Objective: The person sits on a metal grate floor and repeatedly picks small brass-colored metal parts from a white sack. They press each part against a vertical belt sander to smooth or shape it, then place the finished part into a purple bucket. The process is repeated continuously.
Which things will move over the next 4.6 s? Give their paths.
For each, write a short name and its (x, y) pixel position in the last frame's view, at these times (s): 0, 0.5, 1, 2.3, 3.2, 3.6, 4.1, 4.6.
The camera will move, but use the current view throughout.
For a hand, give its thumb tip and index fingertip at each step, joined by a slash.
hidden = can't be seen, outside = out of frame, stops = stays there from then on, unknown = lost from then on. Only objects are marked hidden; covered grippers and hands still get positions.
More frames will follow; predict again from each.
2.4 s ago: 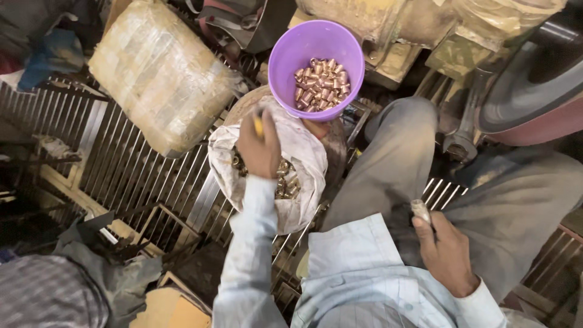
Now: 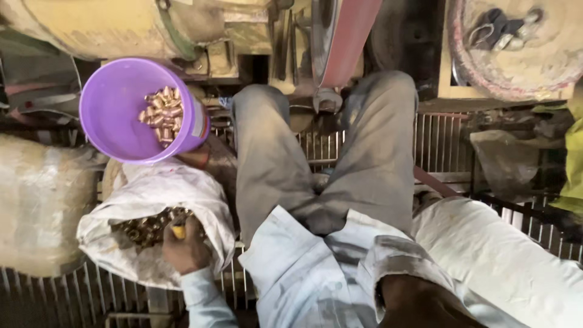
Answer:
tape-wrapped holder stick: hidden hidden hidden (323, 210) (327, 190) (317, 182) (311, 177) (333, 172)
small brass fitting: hidden hidden hidden (289, 193) (308, 187) (301, 177) (299, 174) (318, 169)
left hand: (186, 218)/(183, 217) (186, 224)/(186, 224) (185, 226)/(182, 223) (287, 204)/(295, 191) (309, 196)/(309, 183) (305, 188)/(308, 173) (302, 182)/(305, 168) (292, 172)/(295, 162)

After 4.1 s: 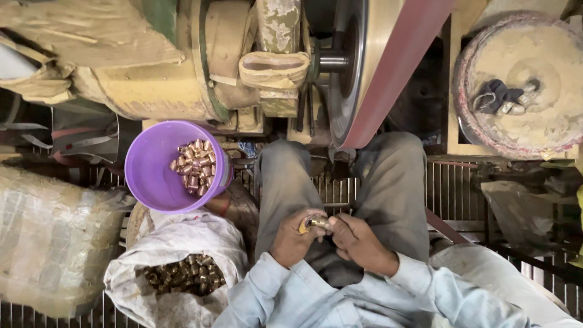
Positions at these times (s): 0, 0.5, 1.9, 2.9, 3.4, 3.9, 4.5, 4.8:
tape-wrapped holder stick: (330, 224) (352, 222) (362, 155) (360, 154) (358, 153) (357, 155) (386, 184) (377, 180)
small brass fitting: (318, 221) (337, 218) (346, 153) (345, 153) (344, 152) (346, 153) (362, 180) (360, 178)
left hand: (321, 229)/(324, 215) (312, 221)/(315, 210) (345, 160)/(350, 160) (343, 157)/(351, 157) (345, 157)/(352, 157) (347, 157)/(354, 156) (360, 188)/(361, 175) (359, 186)/(357, 171)
right hand: (332, 219)/(330, 233) (356, 213)/(351, 232) (364, 160)/(362, 149) (362, 156)/(358, 149) (361, 154)/(358, 151) (364, 152)/(360, 156) (388, 193)/(388, 176) (380, 182)/(376, 176)

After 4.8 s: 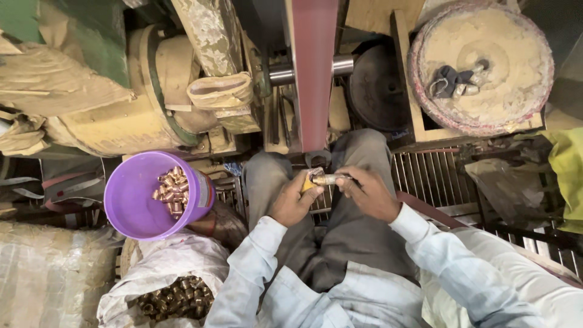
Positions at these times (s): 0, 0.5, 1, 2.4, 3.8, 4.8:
tape-wrapped holder stick: (336, 179) (323, 152) (322, 153) (322, 152) (327, 159) (318, 152)
small brass fitting: (320, 179) (312, 153) (311, 153) (312, 152) (312, 159) (307, 153)
left hand: (320, 187)/(317, 173) (314, 156)/(322, 155) (313, 156)/(322, 156) (314, 156)/(318, 155) (316, 170)/(318, 158) (312, 158)/(317, 154)
right hand: (339, 180)/(336, 174) (328, 147)/(329, 157) (326, 146)/(328, 159) (325, 148)/(329, 155) (333, 166)/(327, 154) (324, 146)/(328, 154)

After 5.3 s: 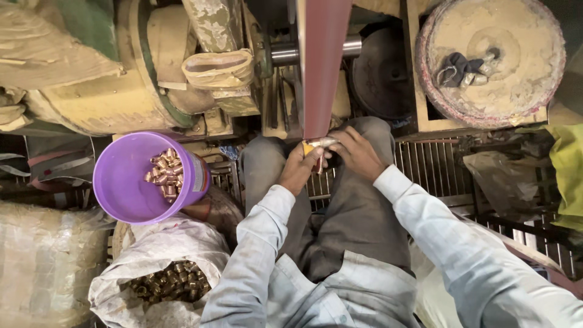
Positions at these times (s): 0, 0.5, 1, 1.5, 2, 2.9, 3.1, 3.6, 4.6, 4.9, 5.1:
tape-wrapped holder stick: (327, 142) (324, 146) (327, 173) (271, 230) (228, 238) (286, 218) (282, 221) (282, 205) (271, 217) (285, 218) (289, 231)
small brass fitting: (313, 143) (313, 145) (311, 169) (258, 225) hidden hidden hidden hidden hidden hidden hidden
small brass fitting: hidden hidden hidden hidden hidden hidden hidden hidden (251, 248) (266, 240) (258, 237)
left hand: (320, 150)/(325, 146) (318, 150)/(324, 147) (311, 179)/(314, 162) (256, 223)/(262, 221) (190, 213)/(199, 212) (159, 265)/(160, 262) (189, 246)/(175, 246) (190, 231)/(170, 232) (260, 253)/(246, 244) (271, 245)/(263, 233) (260, 247)/(262, 228)
right hand: (335, 146)/(332, 136) (331, 140)/(336, 150) (333, 165)/(341, 186) (272, 231)/(287, 242) (242, 244)/(240, 232) (295, 218)/(288, 223) (294, 220)/(287, 225) (290, 205)/(284, 204) (278, 226)/(273, 211) (294, 229)/(290, 213) (293, 240)/(292, 221)

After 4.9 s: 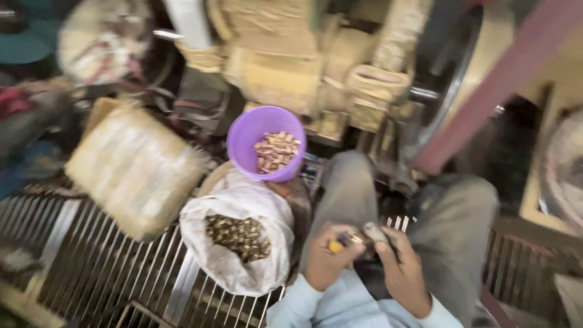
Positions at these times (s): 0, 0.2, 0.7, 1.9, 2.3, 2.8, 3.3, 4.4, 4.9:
tape-wrapped holder stick: (375, 233) (377, 244) (375, 250) (376, 249) (377, 251) (373, 242) (412, 252) (433, 205) (432, 194)
small brass fitting: (355, 240) (349, 235) (358, 244) hidden hidden hidden (396, 245) (414, 200) (415, 190)
left hand: (359, 247)/(355, 233) (349, 243)/(354, 230) (361, 251)/(363, 239) (369, 233)/(372, 237) (368, 234)/(370, 241) (364, 228)/(366, 230) (389, 251)/(392, 231) (415, 208)/(420, 210) (417, 196)/(421, 201)
right hand: (381, 246)/(381, 231) (378, 254)/(383, 238) (379, 264)/(388, 243) (379, 266)/(383, 247) (375, 259)/(383, 251) (380, 237)/(375, 252) (415, 257)/(411, 247) (437, 211)/(438, 200) (434, 198)/(434, 190)

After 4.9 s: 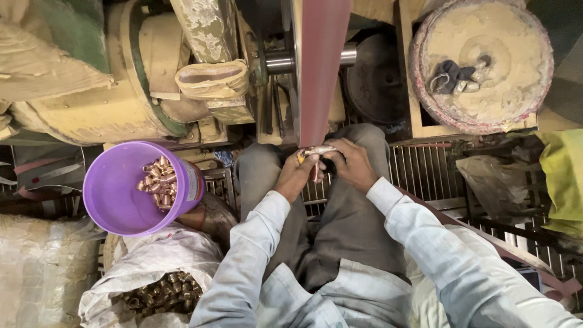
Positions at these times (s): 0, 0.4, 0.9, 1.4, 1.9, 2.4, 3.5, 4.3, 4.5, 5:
tape-wrapped holder stick: (325, 149) (326, 149) (326, 150) (328, 180) (326, 155) (321, 148) (327, 167) (323, 147) (323, 146) (323, 157)
small brass fitting: (311, 150) (311, 151) (311, 152) (314, 180) (311, 155) (309, 150) (312, 166) (309, 149) (309, 148) (309, 157)
left hand: (315, 155)/(322, 156) (315, 154)/(323, 156) (315, 155)/(322, 157) (320, 189)/(319, 173) (319, 161)/(322, 158) (317, 153)/(322, 155) (321, 175)/(325, 166) (318, 153)/(324, 151) (317, 151)/(324, 151) (319, 163)/(323, 155)
right hand: (328, 152)/(325, 144) (327, 150)/(323, 144) (327, 152)/(326, 145) (334, 172)/(337, 187) (329, 156)/(324, 153) (326, 147)/(326, 153) (336, 172)/(333, 157) (330, 150)/(325, 142) (329, 148)/(326, 142) (334, 159)/(327, 147)

